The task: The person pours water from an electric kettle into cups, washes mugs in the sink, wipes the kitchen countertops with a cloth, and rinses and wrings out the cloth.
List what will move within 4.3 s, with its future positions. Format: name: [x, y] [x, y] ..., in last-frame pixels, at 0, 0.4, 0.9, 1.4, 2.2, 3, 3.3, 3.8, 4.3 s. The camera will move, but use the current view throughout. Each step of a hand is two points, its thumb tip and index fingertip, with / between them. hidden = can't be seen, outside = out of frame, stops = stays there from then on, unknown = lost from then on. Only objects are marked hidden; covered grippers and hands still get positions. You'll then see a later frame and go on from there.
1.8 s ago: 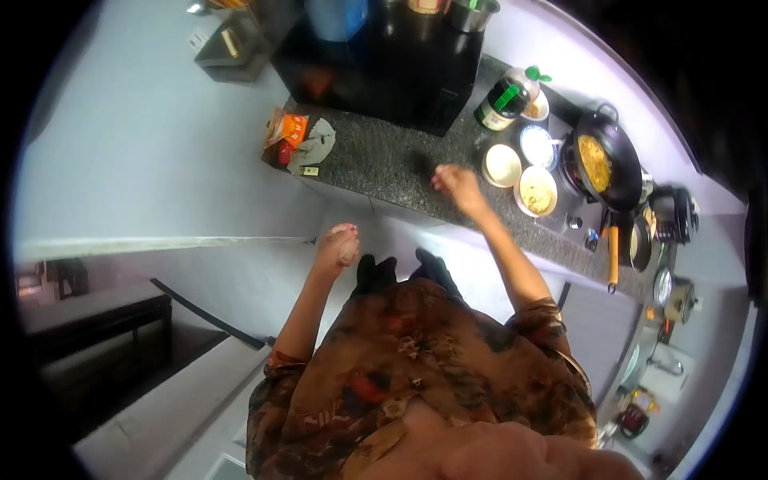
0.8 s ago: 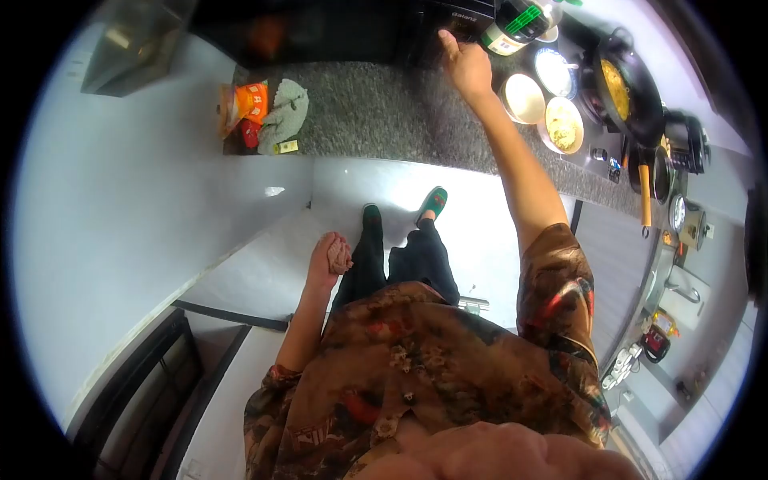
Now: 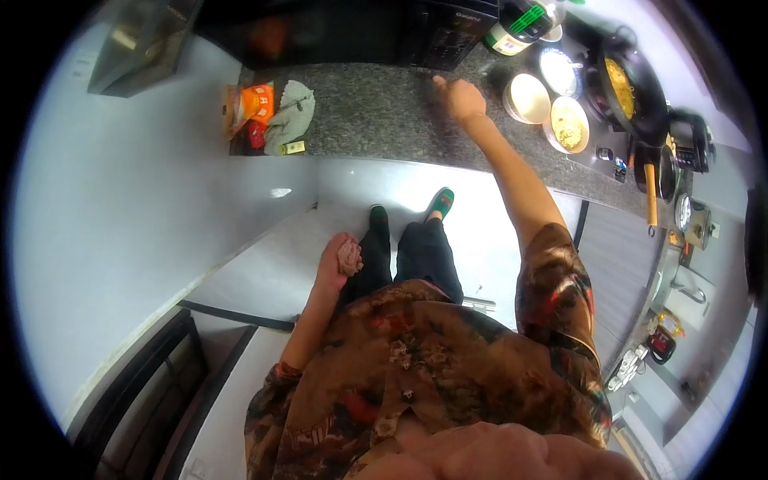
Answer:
pink cloth: [349, 257] [341, 257] [335, 250] [369, 241] [354, 265] [365, 261] [365, 261] [353, 260] [364, 261]
left hand: [341, 235]/[347, 238] [333, 237]/[340, 240] [326, 229]/[333, 232] [359, 216]/[372, 212] [342, 243]/[353, 241] [354, 240]/[368, 239] [355, 239]/[370, 238] [346, 238]/[359, 242] [354, 240]/[368, 242]
right hand: [433, 78]/[448, 95] [431, 68]/[445, 85] [427, 70]/[440, 83] [379, 223]/[376, 238] [430, 72]/[440, 90] [428, 82]/[440, 92] [417, 117]/[429, 132] [429, 65]/[440, 82] [423, 65]/[431, 77]

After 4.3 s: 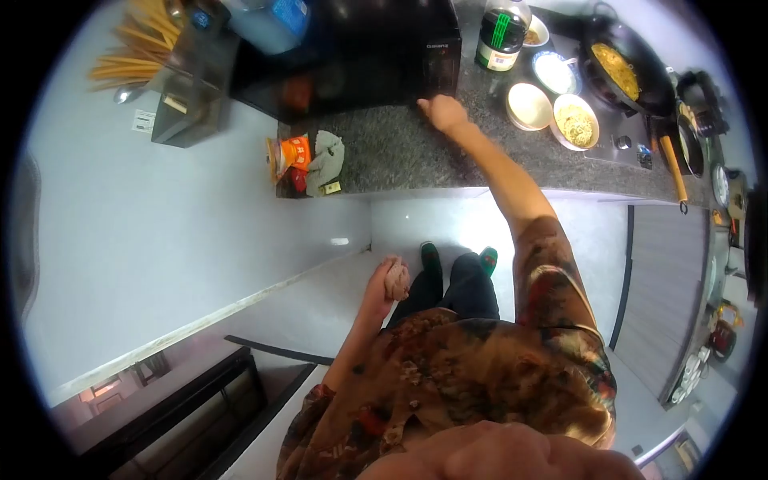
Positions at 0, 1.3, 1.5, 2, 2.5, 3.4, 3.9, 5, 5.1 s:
pink cloth: [397, 280] [383, 290] [383, 290] [387, 288] [384, 286] [388, 284] [393, 287] [401, 283] [401, 283]
black microwave door: [334, 82] [326, 97] [330, 82] stops
left hand: [387, 261]/[401, 263] [371, 269]/[386, 273] [373, 268]/[387, 274] [380, 267]/[391, 275] [377, 265]/[387, 272] [382, 264]/[393, 273] [386, 266]/[397, 272] [395, 260]/[407, 269] [394, 261]/[406, 270]
right hand: [423, 98]/[435, 108] [385, 110]/[396, 99] [392, 83]/[405, 71] [444, 113]/[455, 126] unknown

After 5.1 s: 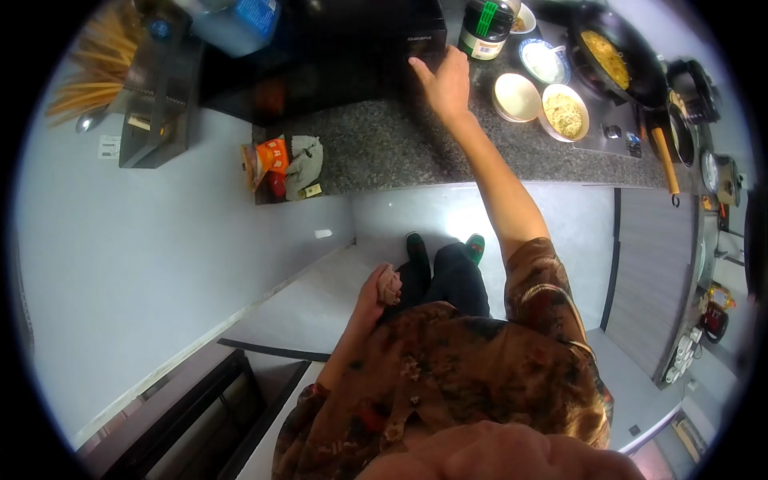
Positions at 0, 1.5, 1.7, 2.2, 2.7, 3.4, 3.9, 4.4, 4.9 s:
pink cloth: [390, 287] [383, 284] [387, 284] [400, 264] [459, 262] [569, 258] [607, 252] [650, 227] [677, 255]
left hand: [382, 264]/[394, 273] [377, 264]/[387, 272] [382, 262]/[392, 273] [398, 242]/[408, 244] [457, 237]/[464, 244] [572, 249]/[575, 235] [616, 236]/[614, 239] [654, 219]/[655, 218] [683, 244]/[681, 249]
right hand: [415, 62]/[445, 50] [419, 93]/[443, 77] [433, 119]/[446, 96] [473, 255]/[473, 245] [530, 243]/[529, 233] [594, 275]/[592, 267] [622, 283]/[619, 277] [654, 260]/[652, 256] [674, 284]/[672, 279]

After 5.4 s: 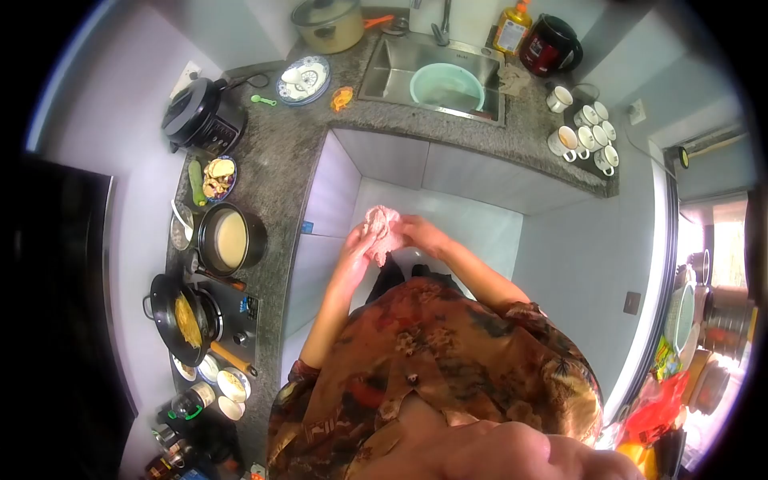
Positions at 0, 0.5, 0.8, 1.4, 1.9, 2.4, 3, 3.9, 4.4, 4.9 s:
pink cloth: [384, 230] [407, 136] [485, 120] [514, 110] [529, 109] [422, 105] [492, 119] [373, 119] [280, 114] [247, 168]
small orange rag: [342, 98] [342, 98] [342, 98] [342, 98] [342, 98] [342, 98] [342, 98] [337, 106] [338, 81] [342, 81]
left hand: [369, 230]/[374, 218] [374, 144]/[377, 140] [391, 122]/[398, 121] [412, 115]/[414, 118] [434, 116]/[436, 120] [403, 127]/[406, 131] [364, 132]/[370, 134] [373, 111]/[368, 103] [300, 117]/[287, 113] [259, 167]/[238, 172]
right hand: [392, 225]/[385, 228] [433, 122]/[428, 119] [510, 105]/[509, 104] [515, 111]/[525, 101] [527, 121]/[529, 108] [423, 122]/[420, 108] [486, 129]/[491, 113] [337, 98]/[327, 95] [343, 89]/[334, 78] [376, 111]/[368, 104]

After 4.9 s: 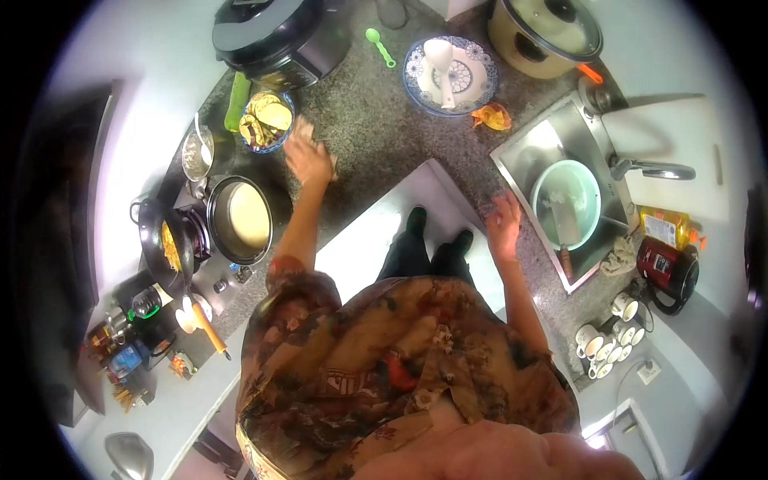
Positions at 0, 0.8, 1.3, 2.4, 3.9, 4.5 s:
pink cloth: [307, 137] [498, 161] [564, 276] [551, 278] [552, 268] [554, 268]
red and black electric kettle: [667, 270] [667, 270] [667, 270] [667, 270] [652, 383] [597, 396]
left hand: [322, 145]/[293, 136] [486, 181]/[504, 166] [543, 295]/[566, 283] [531, 300]/[551, 283] [532, 296]/[553, 272] [533, 298]/[554, 274]
right hand: [495, 215]/[496, 199] [556, 328]/[564, 319] [580, 360]/[587, 359] [586, 348]/[581, 346] [660, 416]/[658, 417] [608, 407]/[608, 405]

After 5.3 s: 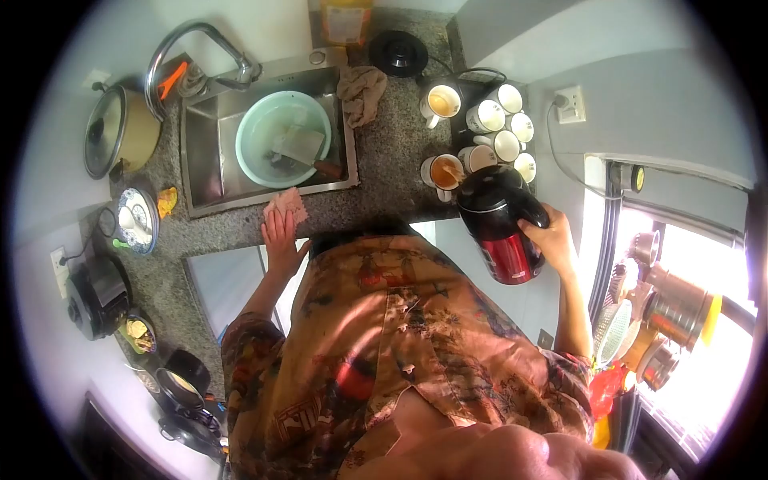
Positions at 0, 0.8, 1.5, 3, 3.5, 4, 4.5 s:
pink cloth: [286, 208] [286, 209] [283, 205] [265, 233] [167, 264] [137, 274] [123, 283]
white mug: [440, 103] [440, 103] [440, 103] [438, 106] [422, 119] [285, 164] [260, 152]
red and black electric kettle: [502, 223] [506, 171] [420, 22] [412, 28] stops
left hand: [310, 241]/[289, 211] [309, 241]/[288, 211] [312, 241]/[289, 211] [267, 248]/[268, 234] [165, 255]/[164, 249] [138, 277]/[133, 279] [175, 166]/[175, 153]
right hand: [523, 224]/[525, 215] [566, 210]/[567, 209] [445, 17]/[447, 27] [415, 119]/[420, 118] [414, 128]/[410, 130] [303, 152]/[301, 160] [277, 147]/[276, 157]

